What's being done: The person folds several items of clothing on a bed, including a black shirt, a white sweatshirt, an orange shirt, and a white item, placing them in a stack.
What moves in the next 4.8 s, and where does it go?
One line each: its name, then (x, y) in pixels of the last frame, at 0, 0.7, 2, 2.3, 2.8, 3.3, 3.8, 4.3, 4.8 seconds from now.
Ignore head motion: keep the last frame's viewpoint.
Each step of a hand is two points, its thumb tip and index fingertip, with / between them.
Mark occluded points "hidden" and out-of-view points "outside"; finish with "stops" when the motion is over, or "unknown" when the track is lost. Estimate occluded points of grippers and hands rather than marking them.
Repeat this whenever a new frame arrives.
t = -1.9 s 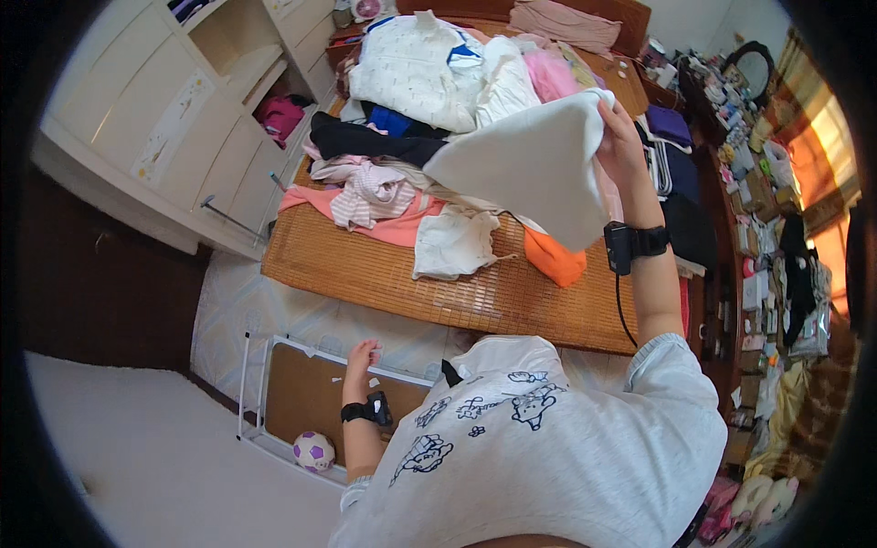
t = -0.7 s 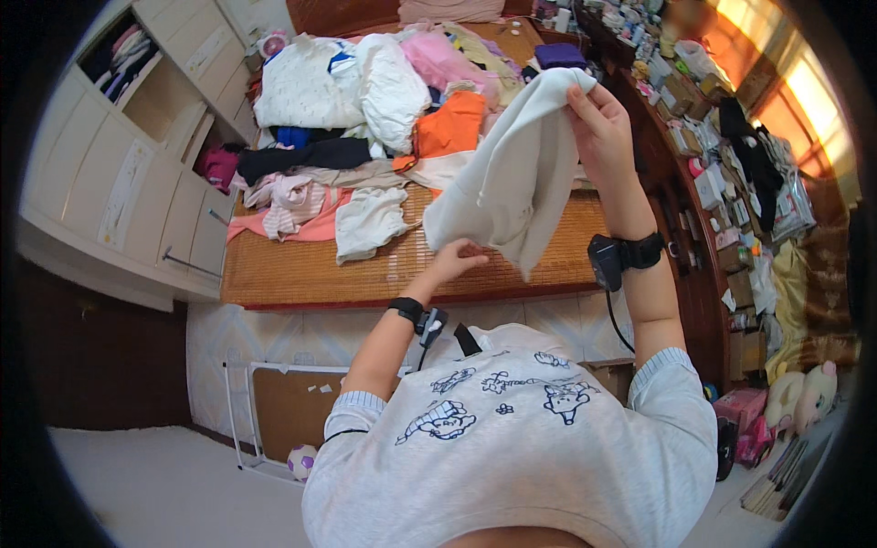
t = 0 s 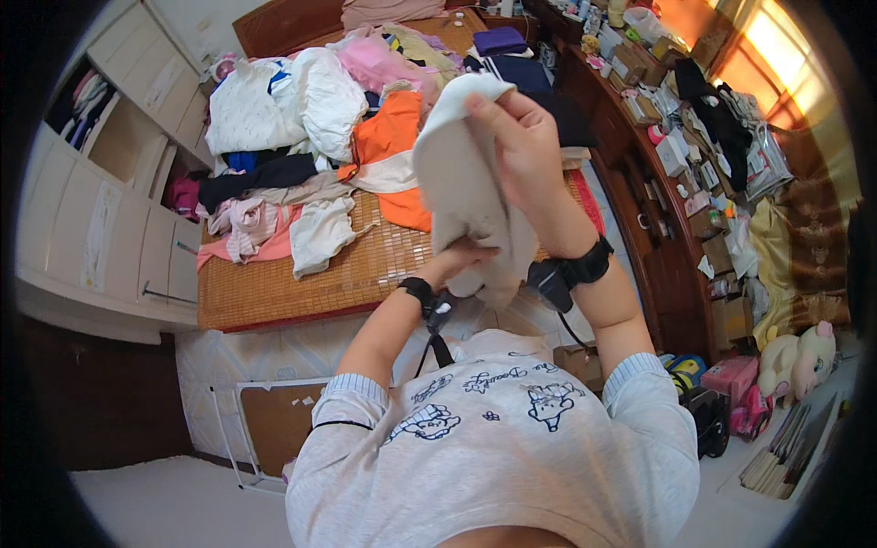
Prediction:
white sweatshirt: (469, 192) (453, 225) (417, 294) (416, 256) (412, 213) (427, 227) (435, 262) (427, 238) (401, 186)
left hand: (500, 252)/(491, 245) (336, 259)/(339, 252) (309, 301)/(313, 298) (326, 247)/(326, 251) (356, 177)/(350, 179) (374, 238)/(364, 217) (339, 323)/(316, 318) (343, 312)/(342, 308) (329, 198)/(325, 179)
right hand: (475, 102)/(464, 92) (571, 169)/(565, 164) (539, 281)/(544, 285) (531, 248)/(539, 253) (520, 191)/(537, 203) (448, 241)/(455, 217) unknown

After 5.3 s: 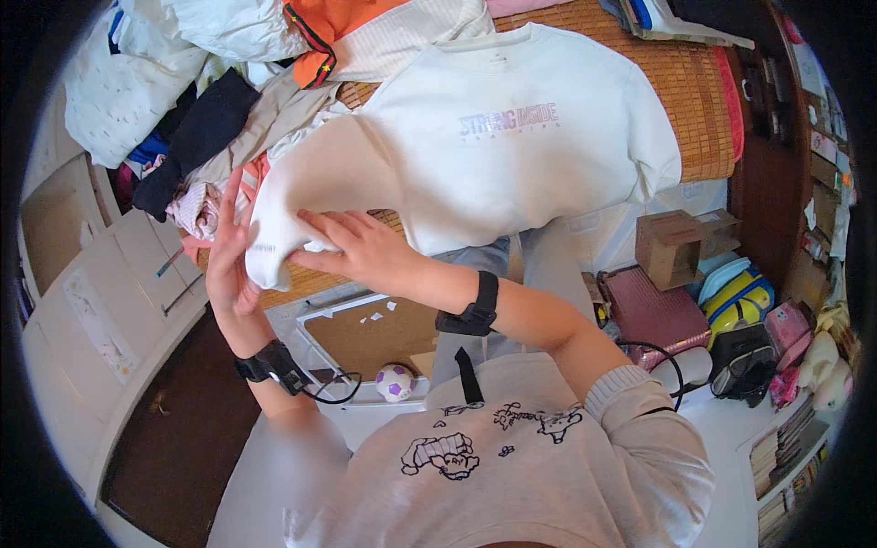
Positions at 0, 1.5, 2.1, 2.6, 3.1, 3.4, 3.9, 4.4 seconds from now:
white sweatshirt: (500, 137) (514, 133) (520, 138) (522, 136) (530, 134) (506, 136) stops
left hand: (244, 227)/(240, 172) (433, 216)/(428, 177) (432, 215)/(428, 177) (428, 213)/(428, 177) (428, 205)/(424, 176) (410, 166)/(412, 159) (411, 175)/(397, 142) (413, 170)/(393, 156)
right hand: (334, 256)/(292, 252) (618, 134)/(608, 124) (646, 185)/(633, 180) (679, 190)/(672, 184) (631, 160)/(641, 145) (541, 176)/(543, 166) (564, 126)/(581, 88) (578, 120)/(595, 88)

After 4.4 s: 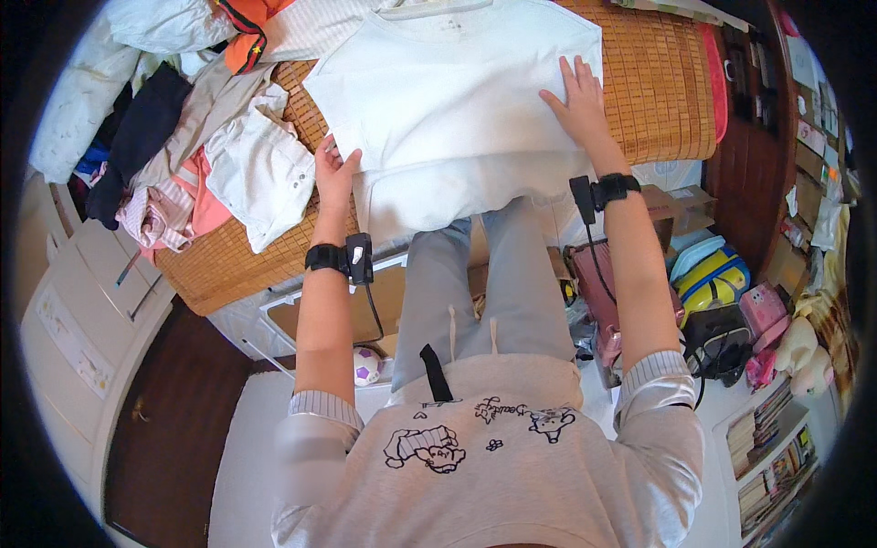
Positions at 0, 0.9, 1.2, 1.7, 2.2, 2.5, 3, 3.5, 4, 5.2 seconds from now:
white sweatshirt: (466, 110) (465, 108) (468, 119) (480, 168) (479, 163) (484, 180) (487, 171) (467, 114) (493, 105) (644, 132)
left hand: (359, 153)/(338, 138) (387, 237)/(373, 251) (401, 254)/(397, 255) (371, 281)/(383, 272) (375, 278)/(386, 277) (389, 302)/(395, 302) (315, 243)/(319, 220) (272, 100)/(288, 87) (447, 54)/(443, 26) (670, 58)/(649, 52)
right hand: (544, 93)/(565, 59) (579, 178)/(589, 168) (571, 177)/(583, 167) (597, 242)/(590, 222) (596, 237)/(595, 230) (601, 259)/(600, 252) (645, 206)/(650, 184) (625, 66)/(624, 52) (533, 193)/(524, 190) (683, 206)/(668, 185)

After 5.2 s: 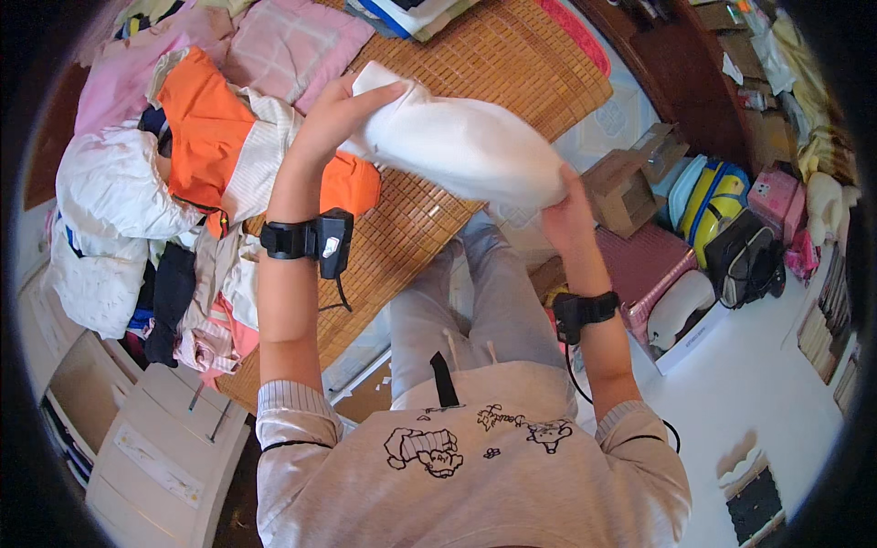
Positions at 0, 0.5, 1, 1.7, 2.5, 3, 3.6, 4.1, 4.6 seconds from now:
white sweatshirt: (459, 144) (451, 133) (441, 155) (439, 147) (436, 137) (503, 62) (510, 41) (505, 62) (505, 62)
orange T-shirt: (208, 123) (208, 123) (208, 123) (208, 123) (208, 123) (208, 123) (208, 123) (208, 123) (243, 153)
left hand: (401, 91)/(402, 93) (381, 193)/(382, 193) (392, 174)/(388, 174) (377, 185)/(380, 173) (396, 214)/(375, 199) (477, 161)/(457, 139) (511, 132)/(501, 128) (417, 181)/(418, 181) (343, 223)/(360, 229)
right hand: (565, 167)/(546, 157) (527, 179)/(525, 181) (502, 150)/(508, 147) (515, 145)/(513, 142) (466, 176)/(469, 125) (535, 100)/(522, 49) (552, 64)/(526, 13) (542, 108)/(541, 90) (456, 182)/(454, 168)

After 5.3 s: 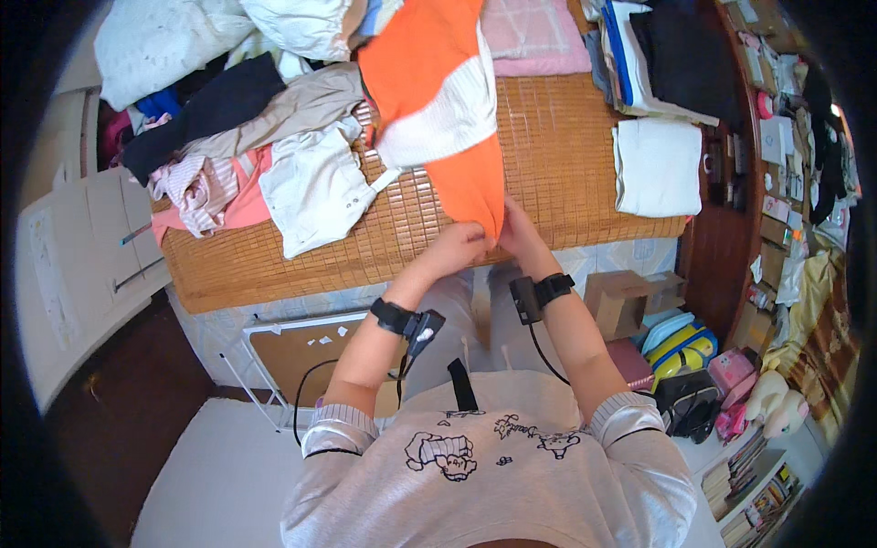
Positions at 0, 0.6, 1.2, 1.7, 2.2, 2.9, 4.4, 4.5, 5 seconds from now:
orange T-shirt: (432, 75) (517, 179) (635, 89) (576, 153) (647, 349) (727, 372) (647, 239) (627, 224) (567, 289)
cream striped garment: (445, 116) (445, 116) (445, 116) (445, 116) (501, 111) (516, 131) (167, 201) (236, 215) (236, 215)
left hand: (493, 240)/(486, 249) (457, 262)/(455, 251) (462, 286)/(456, 254) (550, 249)/(519, 203) (517, 217)/(519, 219) (520, 190)/(522, 192) (179, 183)/(128, 157) (342, 196)/(267, 111) (517, 361)/(537, 317)
right hand: (503, 189)/(479, 187) (574, 191)/(569, 173) unknown

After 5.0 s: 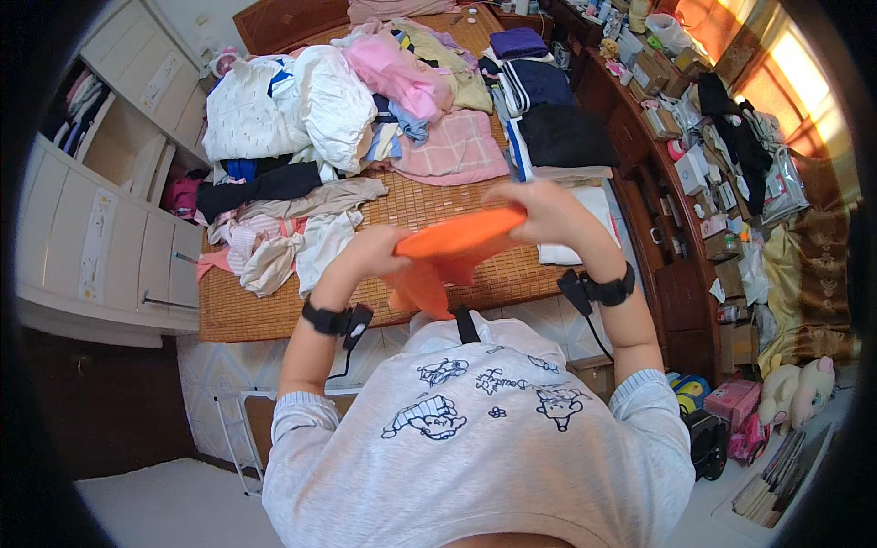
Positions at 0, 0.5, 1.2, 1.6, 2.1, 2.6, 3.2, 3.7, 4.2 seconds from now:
orange T-shirt: (449, 249) (450, 289) (386, 101) (416, 199) (437, 267) (443, 264) (437, 250) (436, 249) (432, 241)
left hand: (408, 262)/(419, 241) (369, 282)/(370, 264) (236, 107)/(242, 87) (335, 277)/(339, 259) (396, 356)/(402, 350) (401, 323)/(398, 318) (381, 258)/(365, 254) (379, 260)/(367, 254) (379, 258)/(373, 239)
right hand: (503, 218)/(493, 192) (530, 296)/(516, 281) (527, 61)/(520, 48) (520, 225)/(509, 217) (521, 316)/(515, 310) (502, 333)/(502, 331) (395, 251)/(388, 232) (394, 252)/(384, 220) (396, 251)/(384, 220)

